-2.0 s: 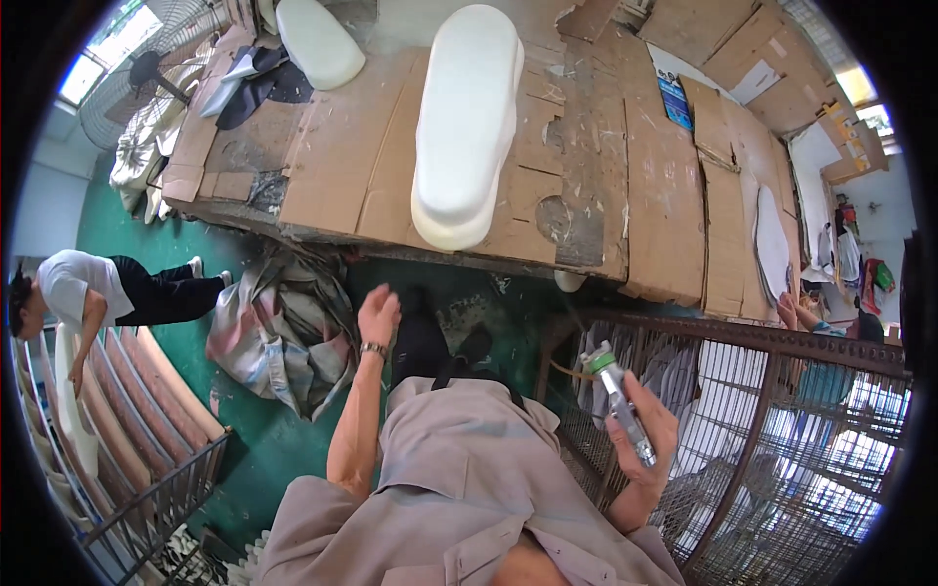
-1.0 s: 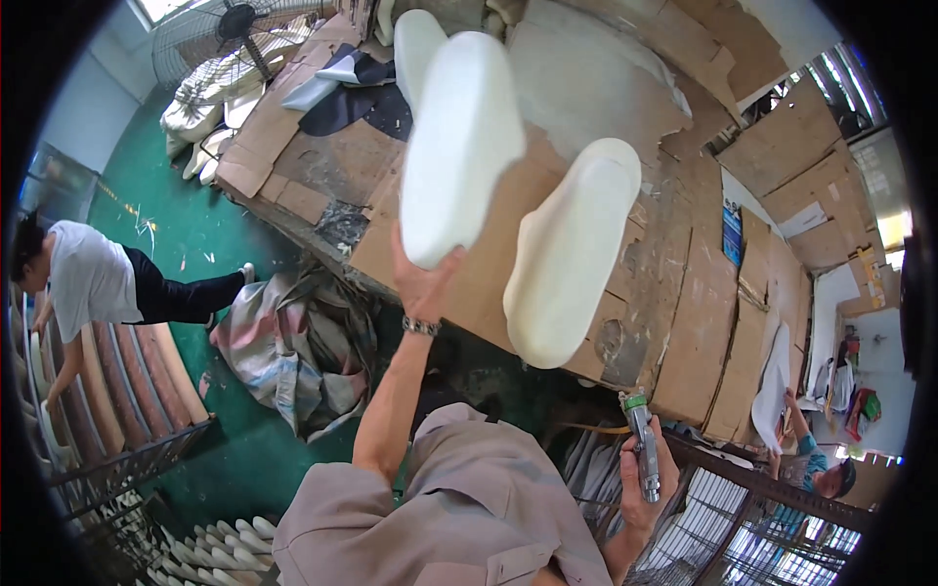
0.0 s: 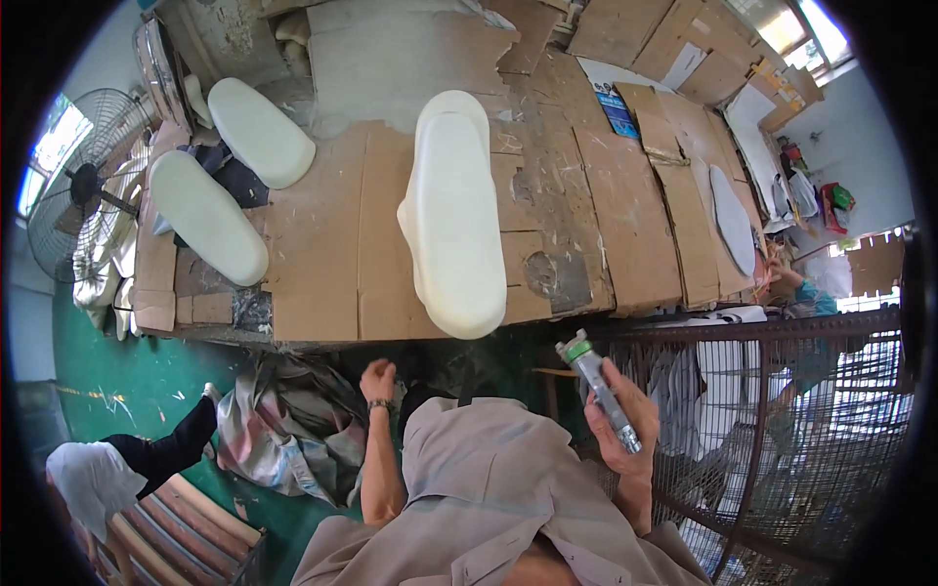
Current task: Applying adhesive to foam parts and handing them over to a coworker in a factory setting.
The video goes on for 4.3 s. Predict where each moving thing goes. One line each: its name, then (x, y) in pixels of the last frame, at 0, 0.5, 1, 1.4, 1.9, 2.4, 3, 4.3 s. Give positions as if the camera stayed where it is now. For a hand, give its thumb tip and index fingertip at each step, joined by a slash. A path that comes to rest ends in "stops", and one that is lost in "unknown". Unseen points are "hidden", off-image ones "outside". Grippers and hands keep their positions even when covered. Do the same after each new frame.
metal spray gun with green collar: (598, 388) (646, 424) (644, 453) (645, 463) (661, 454) (667, 397) (598, 362) (580, 354)
white oblong foam part: (456, 214) (456, 214) (456, 214) (456, 214) (453, 227) (457, 220) (289, 178) (209, 209)
left hand: (390, 367)/(384, 363) (397, 445)/(396, 446) (412, 413)/(407, 407) (426, 364)/(427, 357) (420, 325)/(433, 317) (440, 307)/(440, 294) (317, 258)/(309, 240) (395, 260)/(394, 265)
right hand: (594, 401)/(612, 360) (637, 443)/(650, 407) (643, 461)/(652, 428) (643, 475)/(652, 439) (656, 466)/(663, 434) (658, 413)/(668, 376) (591, 377)/(595, 335) (579, 374)/(582, 328)

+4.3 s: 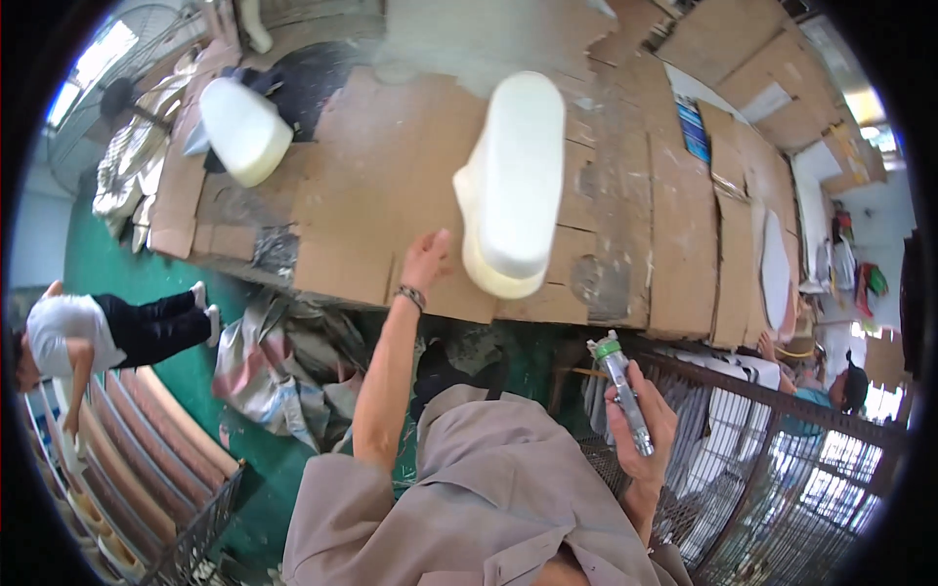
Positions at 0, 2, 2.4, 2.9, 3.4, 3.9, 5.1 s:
metal spray gun with green collar: (621, 390) (665, 440) (666, 451) (671, 465) (670, 477) (684, 405) (625, 358)
white oblong foam part: (519, 176) (495, 192) (493, 191) (491, 200) (492, 206) (498, 190) (260, 117)
left hand: (442, 231)/(439, 233) (478, 285)/(467, 267) (460, 282)/(467, 268) (453, 278)/(463, 268) (453, 279)/(465, 269) (480, 263)/(473, 242) (291, 198)/(301, 199)
right hand: (614, 408)/(632, 365) (657, 451)/(671, 417) (661, 456)/(676, 425) (659, 472)/(676, 443) (658, 490)/(675, 457) (672, 421)/(689, 386) (616, 377)/(633, 337)

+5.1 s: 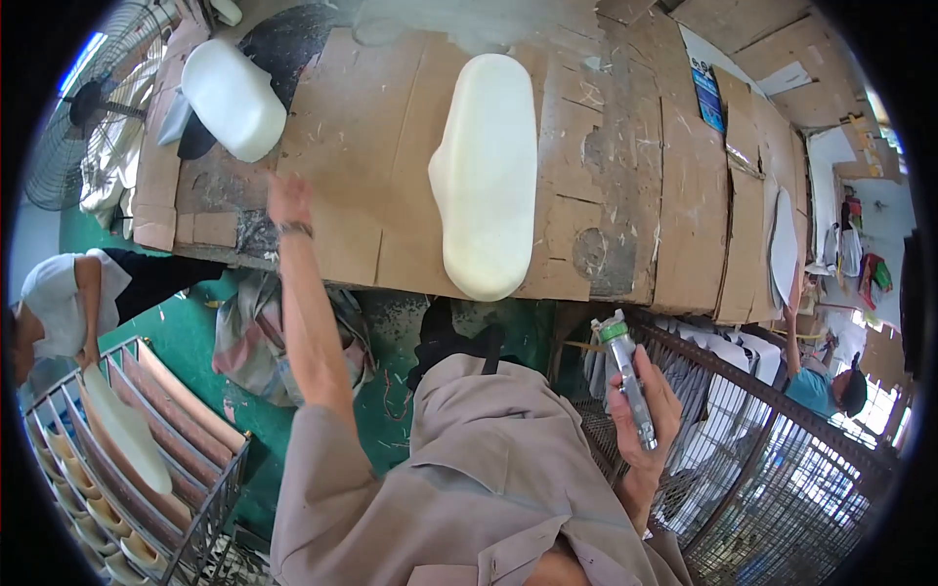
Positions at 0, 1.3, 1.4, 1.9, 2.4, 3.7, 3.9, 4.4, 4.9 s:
metal spray gun with green collar: (627, 378) (642, 497) (636, 504) (640, 500) (673, 455) (560, 191) stops
white oblong foam part: (487, 176) (487, 176) (487, 176) (487, 176) (488, 179) (331, 222) (318, 245) (315, 248) (293, 191)
left hand: (270, 177)/(282, 175) (435, 356)/(431, 350) (441, 350)/(437, 343) (453, 279)/(434, 266) (474, 272)/(464, 262) (366, 358)/(346, 320) (368, 373)/(346, 340) (361, 371)/(334, 333) (344, 402)/(329, 400)
right hand: (616, 390)/(638, 349) (629, 500)/(649, 477) (626, 508)/(641, 484) (628, 511)/(642, 483) (660, 463)/(680, 435) (528, 228)/(557, 195) (489, 258)/(498, 224) (405, 331)/(391, 290) (343, 277)/(337, 234)

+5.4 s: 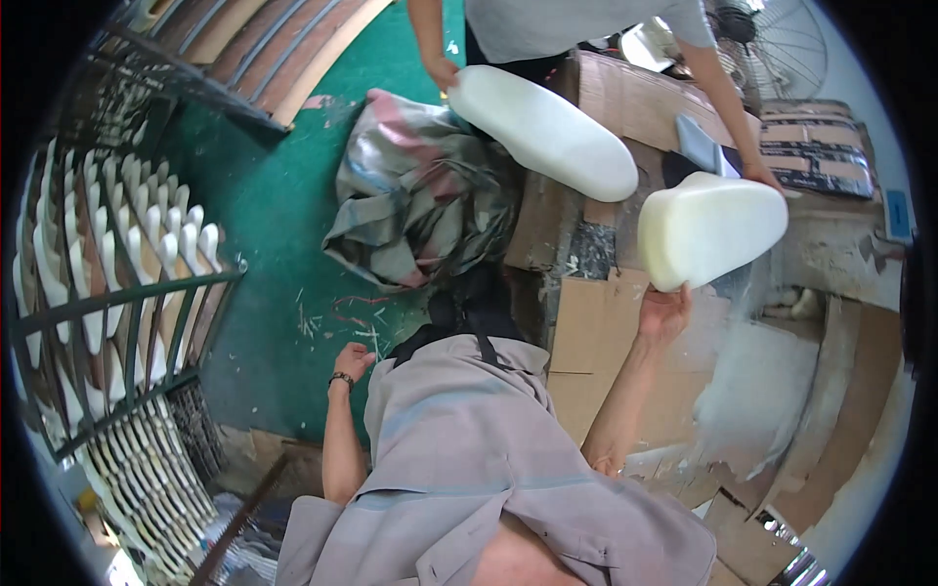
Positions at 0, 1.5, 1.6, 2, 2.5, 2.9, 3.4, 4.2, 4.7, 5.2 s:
striped woven sack: (422, 193) (416, 212) (416, 211) (418, 192) (422, 194) (414, 197) (414, 201) (403, 199) stops
left hand: (374, 356)/(364, 351) (392, 284)/(395, 283) (382, 289)/(383, 290) (420, 242)/(419, 229) (419, 207)/(412, 197) (444, 244)/(444, 238) (444, 244)/(451, 233) (405, 173)/(403, 165) (411, 173)/(413, 182) (417, 188)/(417, 195)
right hand: (687, 287)/(683, 264) (472, 210)/(484, 201) (472, 205)/(484, 195) (473, 174)/(478, 164) (473, 216)/(477, 217) (453, 216)/(464, 209) (455, 226)/(466, 224) (461, 211)/(467, 215) (404, 231)/(408, 229) (432, 230)/(438, 231)

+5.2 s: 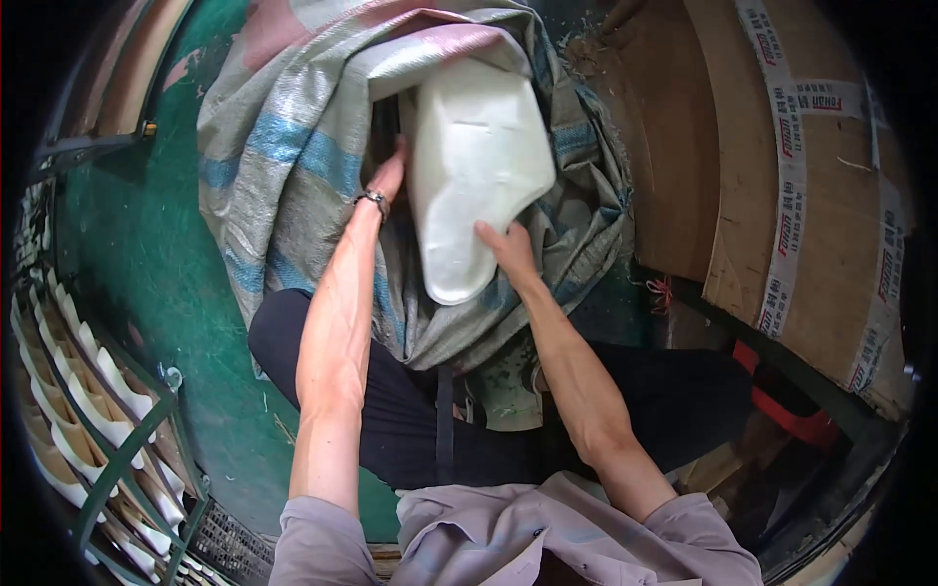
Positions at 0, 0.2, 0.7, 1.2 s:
left hand: (408, 137)/(409, 153) (446, 149)/(408, 143) (484, 320)/(447, 250) unknown
right hand: (475, 225)/(484, 220) (498, 218)/(495, 220) (680, 377)/(666, 334) unknown

